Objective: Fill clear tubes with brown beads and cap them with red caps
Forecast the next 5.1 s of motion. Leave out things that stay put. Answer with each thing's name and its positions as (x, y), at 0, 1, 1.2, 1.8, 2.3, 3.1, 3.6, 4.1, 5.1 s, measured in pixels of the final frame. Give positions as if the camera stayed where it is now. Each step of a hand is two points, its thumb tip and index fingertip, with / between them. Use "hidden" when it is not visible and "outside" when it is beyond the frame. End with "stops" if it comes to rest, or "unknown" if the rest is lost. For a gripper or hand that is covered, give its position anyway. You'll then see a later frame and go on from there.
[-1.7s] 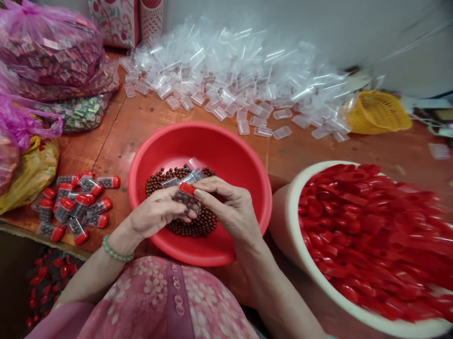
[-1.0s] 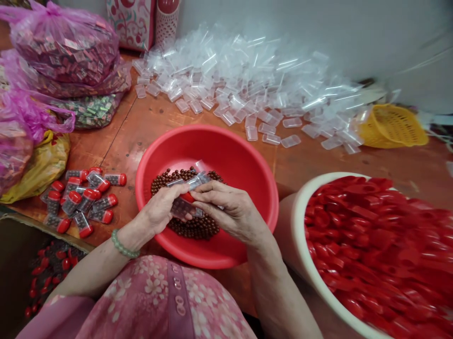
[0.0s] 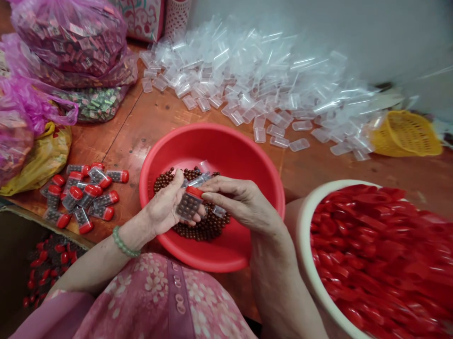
clear plastic tube: (188, 206) (189, 202) (187, 203) (186, 201) (180, 200) (179, 206) (178, 203) (174, 203) (183, 201)
red cap: (194, 192) (210, 188) (207, 193) (199, 189) (186, 186) (183, 192) (181, 190) (175, 186) (185, 186)
left hand: (176, 167)/(207, 202) (180, 167)/(203, 201) (180, 168)/(202, 200) (178, 168)/(203, 198) (181, 171)/(194, 199) (189, 181)/(198, 197) (185, 182)/(200, 185) unknown
right hand: (202, 196)/(197, 199) (216, 192)/(207, 193) (215, 196)/(206, 199) (208, 194)/(200, 192) (197, 193)/(191, 194) (198, 199)/(194, 206) (192, 197)/(190, 188) (171, 217)/(174, 178) (176, 214)/(181, 179)

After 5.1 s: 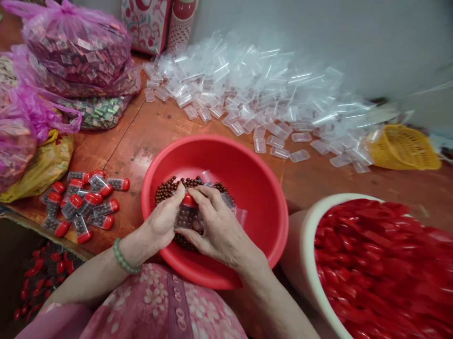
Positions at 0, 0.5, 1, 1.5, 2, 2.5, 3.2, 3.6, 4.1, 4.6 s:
clear plastic tube: (187, 216) (187, 224) (122, 203) (77, 189) stops
red cap: (189, 201) (186, 211) (128, 194) (90, 183) stops
clear plastic tube: hidden hidden hidden hidden hidden (168, 204) (182, 206) (198, 172) (192, 173) (171, 209)
left hand: (184, 185)/(207, 198) (180, 201)/(195, 199) unknown
right hand: (178, 226)/(184, 191) (180, 230)/(177, 202) (208, 195)/(204, 191) (202, 202)/(199, 200) (189, 173)/(189, 173) (174, 215)/(167, 217) (185, 221)/(176, 203) (190, 163)/(199, 164) (195, 165)/(198, 169) (165, 207)/(178, 204)

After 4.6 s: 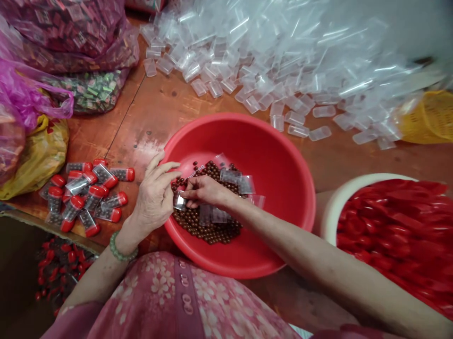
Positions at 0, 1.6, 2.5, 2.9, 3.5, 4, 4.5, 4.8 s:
clear plastic tube: (180, 199) (197, 192) (212, 191) (200, 183) (199, 184) (201, 189) (200, 192) (202, 193)
red cap: hidden hidden (392, 209) (257, 191) (230, 198) (248, 196) (230, 189) (228, 187)
left hand: (165, 183)/(185, 177) (214, 198)/(205, 175) (236, 203)/(228, 193) (223, 190)/(214, 183) (224, 187)/(214, 183) (226, 193)/(222, 192) (232, 198)/(215, 200) (234, 205)/(219, 199)
right hand: (173, 197)/(188, 193) (384, 217)/(374, 218) (407, 220)/(434, 203) (267, 192)/(267, 185) (232, 207)/(235, 186) (252, 207)/(245, 180) (223, 207)/(231, 186) (230, 198)/(224, 180)

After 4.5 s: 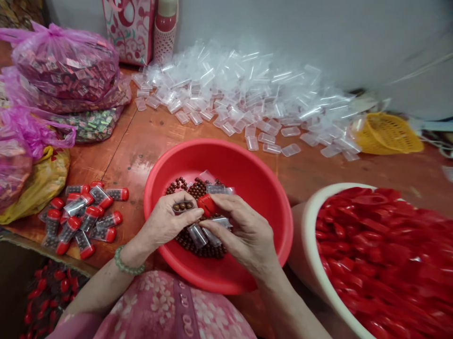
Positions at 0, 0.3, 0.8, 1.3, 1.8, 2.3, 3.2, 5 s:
clear plastic tube: (183, 208) (184, 208) (193, 201) (200, 207) (198, 210) (192, 209) (191, 211) (179, 201)
red cap: (206, 204) (205, 202) (235, 190) (237, 191) (212, 199) (209, 206) (194, 197) hidden
left hand: (208, 212)/(196, 214) (209, 218)/(199, 214) (206, 216)/(211, 197) (211, 214)/(214, 202) (214, 222)/(217, 206) (207, 221)/(207, 212) (210, 226)/(213, 209) (197, 212)/(194, 205)
right hand: (202, 220)/(206, 201) (209, 212)/(201, 197) (243, 191)/(233, 187) (242, 192)/(231, 186) (218, 200)/(212, 191) (216, 209)/(208, 202) (198, 198)/(195, 194) unknown

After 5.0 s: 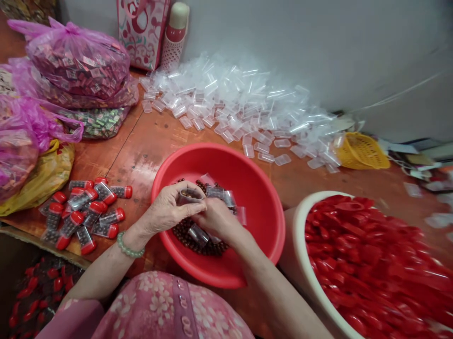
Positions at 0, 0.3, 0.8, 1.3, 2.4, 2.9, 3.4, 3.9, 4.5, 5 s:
clear plastic tube: (190, 197) (194, 198) (198, 200) (195, 198) (197, 195) (193, 195) (195, 197) (196, 199) (196, 215) (121, 218)
red cap: hidden hidden hidden (225, 169) (200, 184) (194, 186) (197, 187) (196, 188) hidden hidden
left hand: (208, 208)/(204, 202) (209, 212)/(207, 202) (209, 217)/(211, 200) (191, 208)/(214, 191) (210, 209)/(213, 199) (209, 208)/(206, 199) (211, 205)/(207, 203) (208, 199)/(203, 207) (192, 199)/(192, 208) (90, 189)/(95, 200)

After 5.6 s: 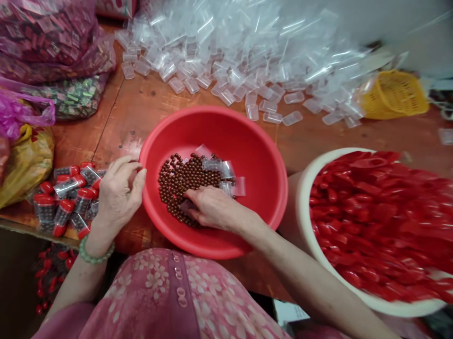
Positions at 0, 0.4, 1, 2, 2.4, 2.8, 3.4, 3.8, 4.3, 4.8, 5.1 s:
clear plastic tube: (188, 209) (190, 209) (176, 155) (178, 207) (188, 196) (188, 181) (190, 179) (188, 171) (181, 166) (187, 170) (184, 169)
left hand: (142, 172)/(144, 168) (153, 171)/(158, 167) (154, 172)/(160, 169) (165, 182)/(169, 177) (181, 206)/(188, 186) (190, 188)/(195, 176) (195, 183)/(197, 176) (196, 181)/(197, 169) (189, 188)/(191, 158) (189, 191)/(199, 165) (193, 188)/(197, 175)
right hand: (192, 205)/(191, 205) (188, 202)/(187, 203) (181, 153)/(182, 154) (180, 203)/(178, 202) (183, 192)/(181, 191) (204, 189)/(206, 193) (215, 209)/(208, 203) (219, 209)/(211, 203) (206, 199)/(202, 201) (202, 165)/(192, 162) (189, 175)/(188, 168)

